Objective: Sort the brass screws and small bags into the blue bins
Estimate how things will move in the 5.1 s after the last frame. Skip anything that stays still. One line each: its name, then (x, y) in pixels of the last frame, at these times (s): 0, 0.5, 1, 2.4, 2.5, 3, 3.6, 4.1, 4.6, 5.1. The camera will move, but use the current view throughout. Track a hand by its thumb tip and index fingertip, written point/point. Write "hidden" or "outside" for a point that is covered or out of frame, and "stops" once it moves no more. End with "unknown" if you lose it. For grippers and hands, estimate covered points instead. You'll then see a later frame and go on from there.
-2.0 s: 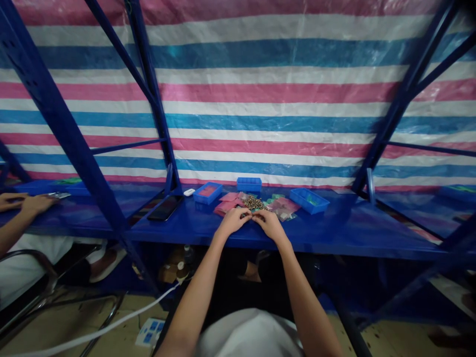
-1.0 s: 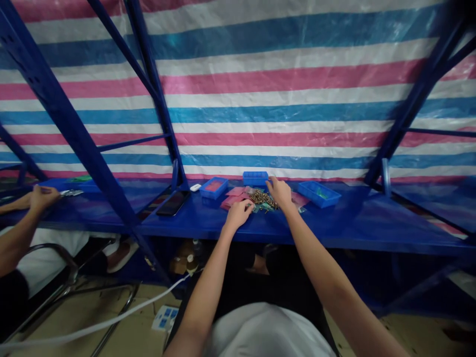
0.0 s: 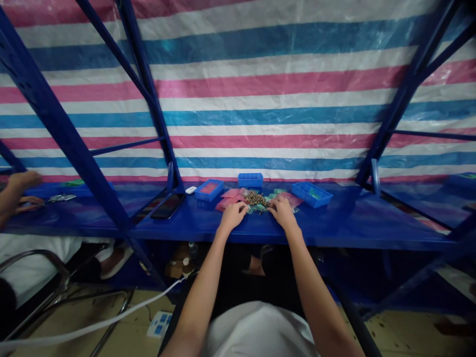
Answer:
right hand: (269, 207)/(269, 207) (260, 208)/(257, 206) (257, 214)/(253, 205) (261, 213)/(259, 212) (262, 212)/(260, 213) (250, 211)/(249, 209) (250, 213)/(250, 212) (251, 213)/(249, 214) (246, 175)/(250, 178) (256, 207)/(255, 206)

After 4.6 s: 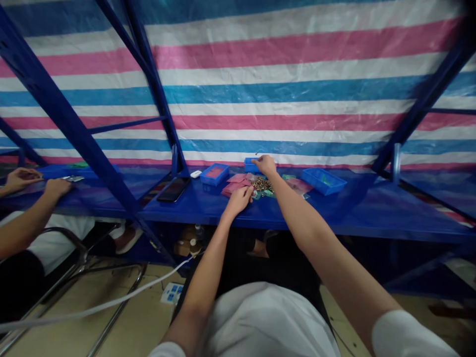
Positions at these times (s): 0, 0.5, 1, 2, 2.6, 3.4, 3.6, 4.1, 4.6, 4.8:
left hand: (252, 187)/(254, 196) (253, 191)/(254, 195) (254, 192)/(254, 198) (257, 197)/(257, 200) (257, 196)/(257, 198) (258, 196)/(259, 195) (258, 197)/(259, 195) (254, 189)/(255, 199) stops
right hand: (253, 159)/(257, 162) (262, 193)/(262, 192) (262, 196)/(261, 197) (259, 198)/(257, 198) (263, 197)/(258, 194) (261, 197)/(259, 195) (262, 196)/(260, 197) (260, 184)/(260, 187) (271, 181)/(273, 178) (267, 187)/(270, 186)

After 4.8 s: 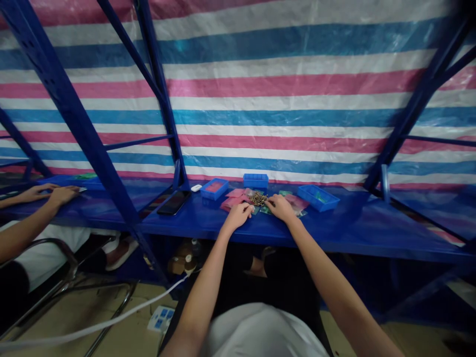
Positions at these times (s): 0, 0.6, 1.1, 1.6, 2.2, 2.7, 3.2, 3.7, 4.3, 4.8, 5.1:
left hand: (252, 206)/(254, 213) (253, 207)/(254, 212) (254, 209)/(254, 213) (254, 210)/(255, 210) (253, 205)/(253, 214) (253, 206)/(253, 213) (251, 207)/(252, 213) (249, 205)/(250, 211) (249, 205)/(251, 212) (244, 181)/(240, 181) (252, 183)/(246, 188)
right hand: (266, 203)/(268, 202) (264, 201)/(265, 201) (255, 211)/(251, 209) (257, 210)/(252, 209) (257, 210)/(253, 211) (258, 211)/(256, 209) (256, 213)/(255, 215) (263, 186)/(267, 181) (259, 205)/(260, 204) (258, 202)/(261, 200) (258, 197)/(260, 199)

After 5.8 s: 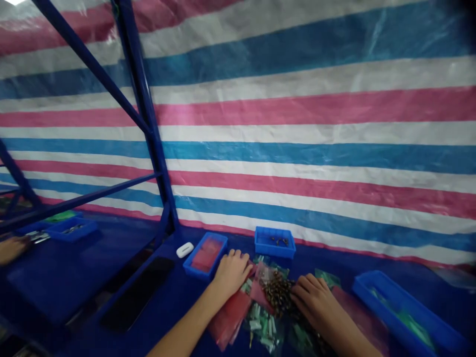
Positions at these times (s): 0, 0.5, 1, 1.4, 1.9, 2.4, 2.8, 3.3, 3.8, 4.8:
pink plastic bag: (246, 272) (243, 270) (262, 282) (286, 297) (286, 291) (284, 276) (286, 298) (279, 291) (208, 236) (213, 248)
right hand: (292, 297)/(292, 300) (284, 314)/(283, 304) (284, 310)/(280, 295) (306, 295)/(298, 294) (296, 289)/(298, 292) (295, 285)/(288, 283) (295, 287)/(295, 297) (284, 301)/(282, 299) (288, 297)/(288, 311) (288, 298)/(287, 309)

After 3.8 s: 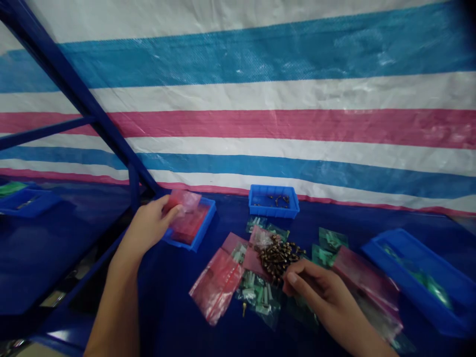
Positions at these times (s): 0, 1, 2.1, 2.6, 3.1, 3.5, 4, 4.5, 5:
pink plastic bag: (184, 203) (195, 215) (190, 222) stops
small green bag of parts: (262, 297) (262, 297) hidden (286, 277) (281, 269) (280, 274) (285, 268) (283, 269) (415, 229)
left hand: (183, 210)/(178, 214) (193, 221)/(191, 224) (269, 270)/(270, 270) (278, 276)/(278, 267) (284, 273)/(274, 269) (278, 266)/(274, 274) (282, 276)/(273, 269) (278, 271)/(272, 271) (263, 267)/(276, 263)
right hand: (289, 276)/(287, 290) (289, 275)/(286, 284) (266, 314)/(264, 294) (295, 270)/(288, 274) (291, 267)/(288, 281) (285, 273)/(286, 288) (285, 279)/(290, 283) (287, 280)/(285, 282) (435, 227)/(448, 206)

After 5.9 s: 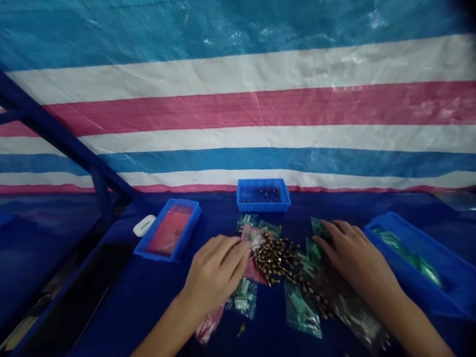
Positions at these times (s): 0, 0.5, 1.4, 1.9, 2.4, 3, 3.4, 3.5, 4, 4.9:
small green bag of parts: (320, 229) (324, 226) (271, 284) (269, 275) (274, 282) (411, 242) (408, 250) stops
small green bag of parts: (313, 250) (313, 250) (313, 250) (313, 250) (313, 250) (313, 250) (313, 250) (318, 251) (316, 237) (278, 288)
left hand: (243, 254)/(252, 247) (247, 256)/(255, 249) (279, 299)/(275, 310) (275, 282)/(269, 289) (266, 282)/(265, 289) (248, 256)/(256, 253) (242, 251)/(248, 250) (243, 251)/(248, 250) (248, 256)/(253, 256) (274, 274)/(269, 290)
right hand: (317, 237)/(318, 223) (326, 236)/(320, 222) (283, 280)/(284, 296) (280, 288)/(282, 297) (296, 291)/(285, 289) (423, 230)/(424, 227) (327, 253)/(322, 240) (315, 259)/(314, 246) (334, 240)/(329, 236) (282, 293)/(284, 300)

